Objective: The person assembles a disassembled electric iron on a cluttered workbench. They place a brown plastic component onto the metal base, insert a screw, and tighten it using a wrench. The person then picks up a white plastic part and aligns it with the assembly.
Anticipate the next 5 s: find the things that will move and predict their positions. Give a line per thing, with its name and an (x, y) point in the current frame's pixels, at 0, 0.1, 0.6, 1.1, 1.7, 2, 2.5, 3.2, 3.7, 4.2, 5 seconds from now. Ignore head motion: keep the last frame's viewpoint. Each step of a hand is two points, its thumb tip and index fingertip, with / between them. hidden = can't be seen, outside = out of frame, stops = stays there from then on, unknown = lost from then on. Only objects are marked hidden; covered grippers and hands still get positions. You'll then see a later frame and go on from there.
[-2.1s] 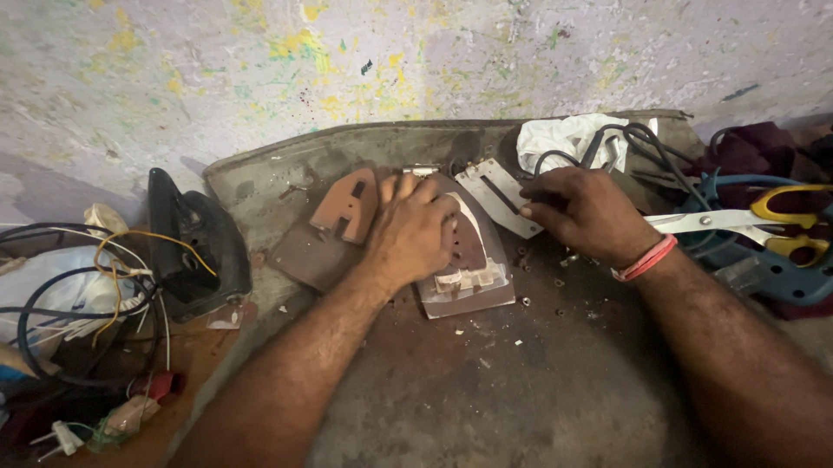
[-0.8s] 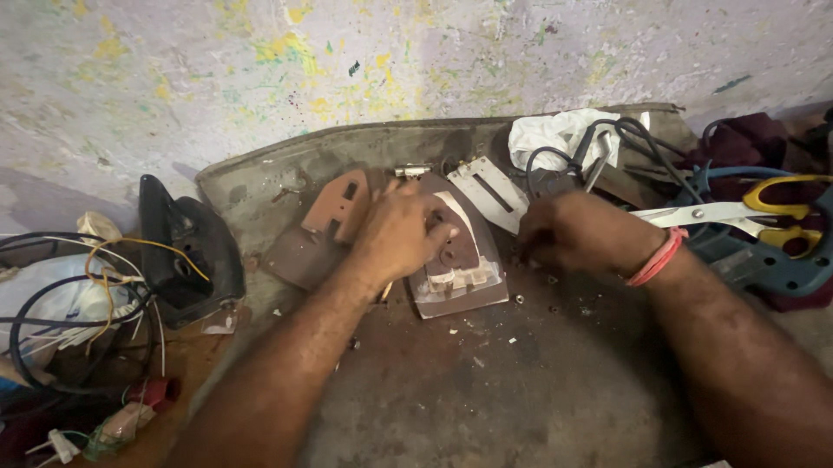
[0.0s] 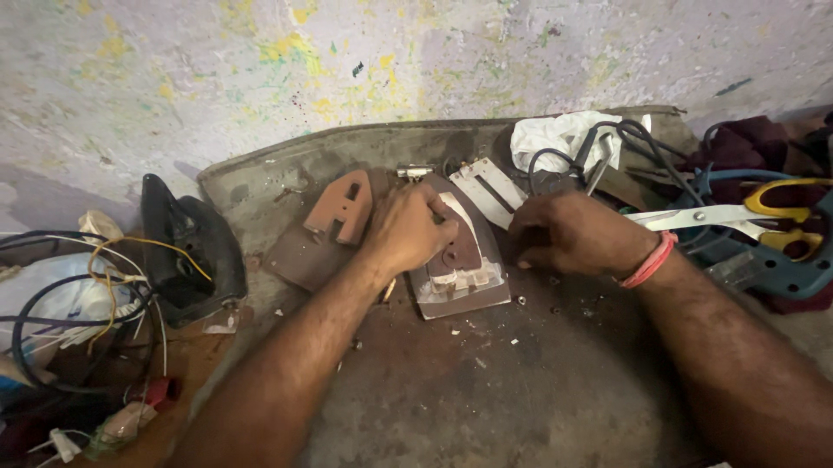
left hand: (453, 227)/(439, 214) (455, 227)/(438, 213) (460, 230)/(444, 197) (478, 227)/(468, 205) (445, 254)/(444, 238) (458, 266)/(457, 234) (456, 269)/(461, 221) (461, 275)/(465, 231) (484, 254)/(483, 213) (417, 191)/(413, 176) (437, 277)/(438, 204)
right hand: (524, 265)/(514, 244) (524, 264)/(513, 241) (519, 260)/(509, 229) (511, 239)/(504, 199) (541, 246)/(532, 244) (540, 251)/(527, 250) (534, 247)/(521, 235) (528, 254)/(516, 230) (513, 252)/(501, 218) (550, 247)/(536, 237) (473, 260)/(465, 215)

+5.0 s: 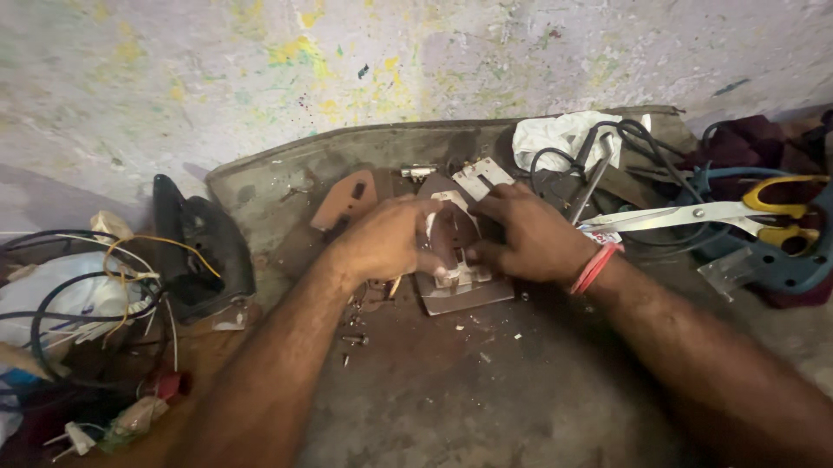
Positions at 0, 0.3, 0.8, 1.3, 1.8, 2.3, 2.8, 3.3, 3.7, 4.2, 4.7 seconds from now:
dark brown pointed plate with holes: (453, 235) (453, 235) (447, 234) (444, 233) (444, 230) (542, 183) (585, 199) stops
light brown slotted plate: (348, 202) (348, 202) (348, 202) (348, 202) (348, 202) (348, 202) (348, 202) (357, 193) (364, 186) (444, 184) (447, 220)
left hand: (440, 274)/(441, 202) (441, 274)/(428, 156) (447, 277)/(428, 154) (446, 282)/(412, 175) (453, 283)/(410, 185) (448, 276)/(422, 170) (351, 172)/(307, 121) (385, 235)/(346, 214) (383, 233)/(349, 142) (471, 224)/(409, 133) (429, 212)/(423, 203)
right hand: (476, 257)/(467, 213) (479, 263)/(454, 199) (475, 266)/(447, 203) (473, 265)/(432, 187) (470, 271)/(447, 193) (547, 206)/(543, 149) (572, 195)/(563, 138) (486, 186)/(485, 146) (479, 198)/(474, 155) (467, 202)/(466, 176) (471, 203)/(466, 194)

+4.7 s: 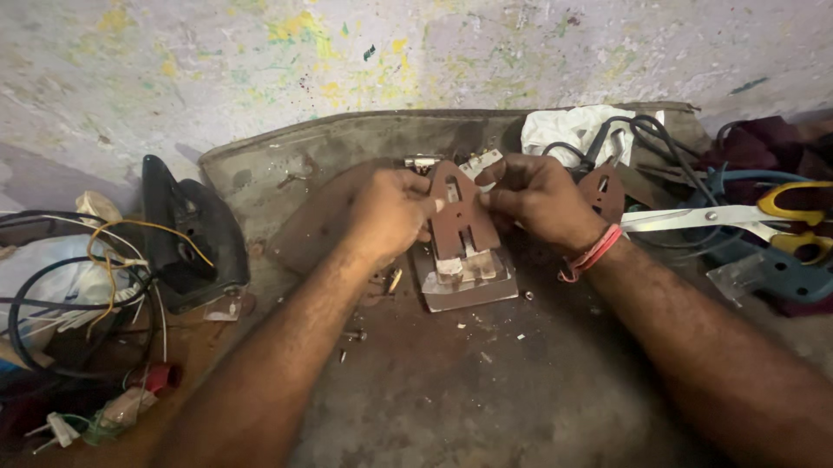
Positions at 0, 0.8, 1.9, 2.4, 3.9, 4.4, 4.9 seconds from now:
light brown slotted plate: (458, 213) (461, 203) (462, 230) stops
left hand: (440, 204)/(433, 194) (435, 183)/(435, 179) (446, 217)/(435, 208) (444, 221)/(428, 214) (437, 275)/(443, 176) (439, 276)/(443, 183) (433, 282)/(450, 188)
right hand: (483, 197)/(479, 188) (495, 198)/(485, 180) (485, 226)/(484, 205) (483, 226)/(479, 205) (500, 221)/(476, 189) (493, 252)/(472, 190) (495, 267)/(466, 199)

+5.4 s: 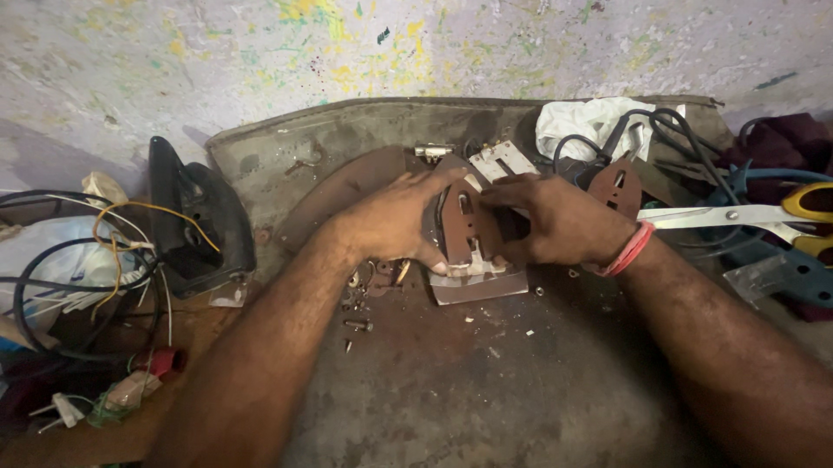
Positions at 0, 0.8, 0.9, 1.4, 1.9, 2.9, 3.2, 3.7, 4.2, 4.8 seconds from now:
round rusty washer: hidden hidden hidden (592, 259) (589, 260) (477, 239) (477, 239) (471, 241) stops
left hand: (442, 275)/(459, 169) (442, 275)/(458, 182) (443, 275)/(460, 182) (441, 269)/(462, 180) (446, 263)/(461, 186) (457, 266)/(463, 184) (459, 268)/(461, 183) (458, 267)/(456, 182) (455, 268)/(460, 188) (455, 268)/(459, 190)
right hand: (502, 258)/(480, 198) (501, 257)/(483, 198) (501, 257)/(483, 200) (558, 252)/(548, 229) (551, 258)/(551, 245) (490, 251)/(483, 242) (494, 260)/(476, 245) (487, 244)/(475, 225) (572, 195)/(569, 183) (558, 258)/(552, 245)

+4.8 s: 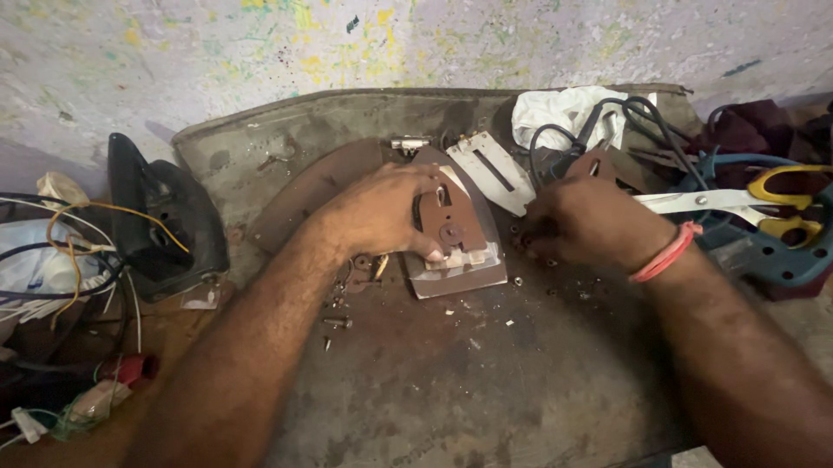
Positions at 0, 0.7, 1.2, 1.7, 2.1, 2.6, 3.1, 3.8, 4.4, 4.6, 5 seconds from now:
small dark screw: (525, 241) (466, 221) hidden hidden hidden hidden hidden hidden hidden hidden hidden
right hand: (538, 247)/(532, 235) (465, 232)/(466, 226) (465, 255)/(460, 240) (464, 258)/(447, 234) (467, 261)/(456, 240) (458, 245)/(454, 220) (457, 244)/(445, 228) (451, 241)/(454, 223) (452, 242)/(454, 230) (454, 242)/(458, 222) (456, 243)/(451, 227)

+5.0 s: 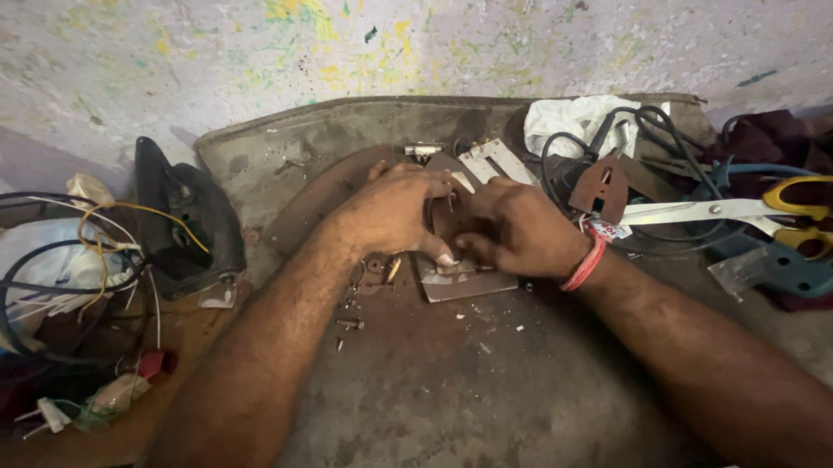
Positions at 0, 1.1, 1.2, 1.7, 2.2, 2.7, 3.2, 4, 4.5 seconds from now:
left hand: (449, 265)/(448, 187) (444, 263)/(454, 158) (441, 266)/(453, 157) (446, 272)/(458, 149) (447, 272)/(457, 147) (451, 259)/(448, 168) (432, 229)/(435, 154) (432, 243)/(426, 166) (428, 246)/(433, 180)
right hand: (467, 247)/(463, 232) (505, 195)/(487, 160) (509, 196)/(491, 163) (521, 197)/(497, 156) (520, 195)/(498, 158) (508, 188)/(497, 163) (489, 231)/(477, 202) (490, 252)/(475, 197) (498, 263)/(475, 196)

